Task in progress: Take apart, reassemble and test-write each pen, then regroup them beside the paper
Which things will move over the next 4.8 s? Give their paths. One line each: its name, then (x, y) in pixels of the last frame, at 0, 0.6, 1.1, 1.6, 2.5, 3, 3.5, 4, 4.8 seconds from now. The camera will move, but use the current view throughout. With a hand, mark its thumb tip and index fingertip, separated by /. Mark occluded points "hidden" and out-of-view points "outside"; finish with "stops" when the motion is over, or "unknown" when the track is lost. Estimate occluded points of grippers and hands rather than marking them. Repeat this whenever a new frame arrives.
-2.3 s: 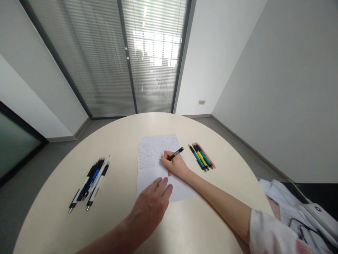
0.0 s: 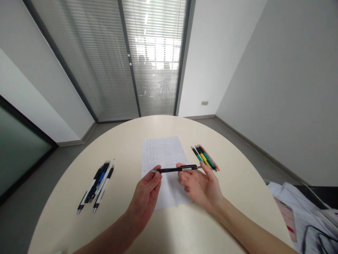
black click pen: (176, 169) (217, 148) (212, 154) (213, 158) stops
white pen with black grip: (104, 188) (104, 188) (104, 188) (104, 188) (118, 172) (126, 163) (173, 166) (174, 169) (183, 173)
silver pen tip cone: hidden hidden hidden hidden hidden hidden (152, 166) (155, 169) (165, 177)
left hand: (160, 173)/(159, 168) (165, 176)/(164, 168) (167, 179)/(166, 169) (167, 179)/(165, 171) (115, 165)/(115, 168) (128, 162)/(130, 161) (155, 167)/(154, 164) (157, 173)/(157, 169) (169, 179)/(167, 179)
right hand: (199, 159)/(179, 166) (217, 151)/(217, 153) (214, 156)/(213, 154) (213, 155)/(213, 157) (183, 172)/(181, 173) (182, 172)/(180, 175) (181, 171)/(178, 163) (182, 167)/(180, 168) (178, 171)/(176, 175)

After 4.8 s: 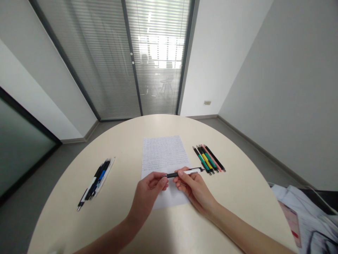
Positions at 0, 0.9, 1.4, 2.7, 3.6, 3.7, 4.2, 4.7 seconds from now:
left hand: (169, 179)/(167, 178) (166, 179)/(166, 183) (164, 177)/(164, 178) (163, 171)/(162, 189) (156, 176)/(155, 177) (157, 175)/(155, 176) (162, 178)/(163, 171) (165, 181)/(166, 182)
right hand: (179, 171)/(177, 175) (179, 172)/(177, 177) (180, 169)/(176, 173) (180, 169)/(180, 174) (183, 167)/(182, 168) stops

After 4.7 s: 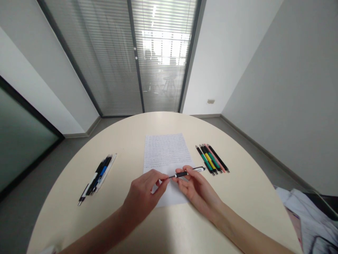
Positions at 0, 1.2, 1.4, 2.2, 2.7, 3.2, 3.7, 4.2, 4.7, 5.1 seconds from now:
white pen with black grip: (190, 172) (194, 170) (194, 170) (193, 173) (196, 171) (195, 170) (195, 191) (182, 184) stops
small pen spring: (170, 178) (161, 173) stops
thin ink refill: (172, 177) (174, 172) (174, 172) (168, 172) (156, 168) (168, 178) (168, 177) (166, 181) stops
left hand: (167, 180)/(168, 181) (162, 180)/(161, 186) (162, 179)/(160, 185) (165, 173)/(168, 169) (159, 169)/(161, 176) (168, 179)/(165, 186) (169, 183)/(163, 195) (170, 187)/(165, 197) (168, 186)/(164, 194) (161, 247)/(155, 251)
right hand: (185, 169)/(185, 170) (189, 167)/(190, 166) (189, 168)/(191, 166) (188, 170)/(189, 167) (191, 168)/(192, 164) (191, 167)/(192, 163) (190, 190)/(187, 182) (181, 187)/(179, 186) (180, 190)/(173, 182) (175, 249)/(184, 249)

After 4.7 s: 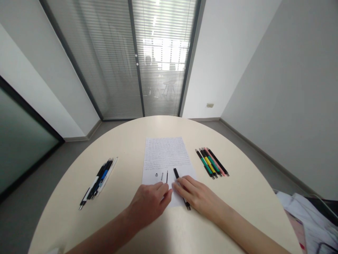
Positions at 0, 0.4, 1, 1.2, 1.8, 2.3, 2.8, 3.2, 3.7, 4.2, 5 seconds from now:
white pen with black grip: (182, 188) (182, 189) (182, 189) (182, 189) (182, 179) (186, 180) (188, 182) (187, 183) (186, 184) (180, 194) (176, 200)
thin ink refill: (167, 180) (167, 180) (167, 180) (167, 180) (167, 180) (167, 183) (167, 181) (163, 181) (165, 186) (157, 164) (164, 173)
left hand: (169, 190)/(165, 198) (162, 252)/outside (166, 253)/outside outside (174, 219)/(164, 230) (165, 188)/(164, 191) (164, 190)/(166, 195) (165, 188)/(162, 189) (153, 189)/(157, 192) (161, 176)/(164, 175) (168, 187)/(174, 181)
right hand: (180, 194)/(173, 186) outside/(185, 253) (177, 235)/(193, 247) (181, 181)/(190, 191) (179, 177)/(185, 186) (183, 181)/(186, 187) (185, 183)/(190, 191) (184, 184)/(189, 192) (182, 184)/(188, 193) (178, 197)/(183, 203) (175, 204)/(181, 211)

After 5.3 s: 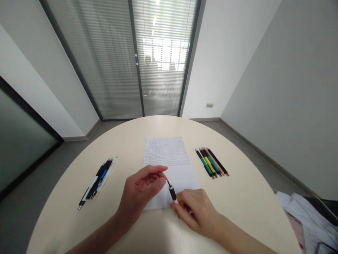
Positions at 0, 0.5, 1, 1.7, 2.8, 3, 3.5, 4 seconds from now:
white pen with black grip: (176, 201) (180, 194) (182, 193) (178, 200) (176, 200) (177, 200) (179, 194) (178, 198)
silver pen tip cone: hidden hidden hidden hidden hidden hidden (155, 175) (162, 170)
small pen spring: hidden hidden (159, 178) (166, 176) (168, 182) hidden hidden hidden
thin ink refill: (167, 180) (177, 175) (179, 173) (171, 179) hidden hidden (178, 174) (170, 176)
left hand: (164, 179)/(168, 172) (160, 177)/(160, 182) (157, 180)/(156, 184) (167, 172)/(166, 172) (169, 180)/(170, 181) (171, 186)/(173, 180) (154, 178)/(159, 174) (165, 172)/(164, 172)
right hand: (174, 205)/(180, 211) (178, 198)/(183, 205) (180, 195)/(185, 203) (176, 202)/(184, 210) (174, 203)/(183, 212) (175, 203)/(184, 212) (179, 196)/(185, 205) (176, 200)/(184, 209)

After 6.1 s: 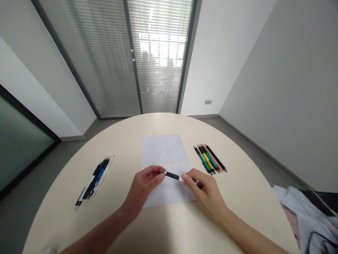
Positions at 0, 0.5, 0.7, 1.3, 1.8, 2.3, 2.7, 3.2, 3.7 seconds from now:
white pen with black grip: (182, 179) (179, 173) (179, 173) (180, 169) (180, 168) (186, 169) (194, 168) (202, 165) (180, 153)
silver pen tip cone: (164, 172) (160, 168) (160, 168) (158, 167) (158, 168) (167, 177) (177, 177) (183, 173) (164, 155)
left hand: (165, 174)/(164, 171) (162, 169)/(161, 167) (162, 169)/(160, 167) (161, 169)/(159, 166) (160, 169)/(158, 170) (168, 178)/(164, 177) (170, 201)/(177, 203) stops
right hand: (182, 178)/(183, 183) (182, 178)/(184, 169) (185, 171)/(188, 177) (189, 167)/(190, 168) (191, 166)/(191, 168) (195, 162)/(189, 163) (209, 151)/(202, 164) (220, 150)/(214, 165) (173, 150)/(173, 155)

